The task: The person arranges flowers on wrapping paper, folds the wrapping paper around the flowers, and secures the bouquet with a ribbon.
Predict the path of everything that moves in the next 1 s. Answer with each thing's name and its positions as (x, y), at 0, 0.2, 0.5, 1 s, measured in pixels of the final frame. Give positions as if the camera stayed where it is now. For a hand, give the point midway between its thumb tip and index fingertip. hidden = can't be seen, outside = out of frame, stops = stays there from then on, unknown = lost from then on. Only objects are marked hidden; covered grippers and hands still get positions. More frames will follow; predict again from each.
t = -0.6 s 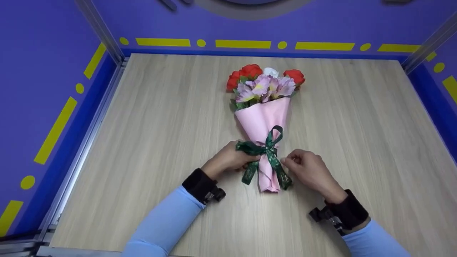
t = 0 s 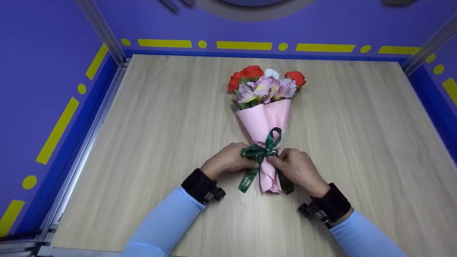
left hand: (259, 166) (265, 156) (264, 153) unknown

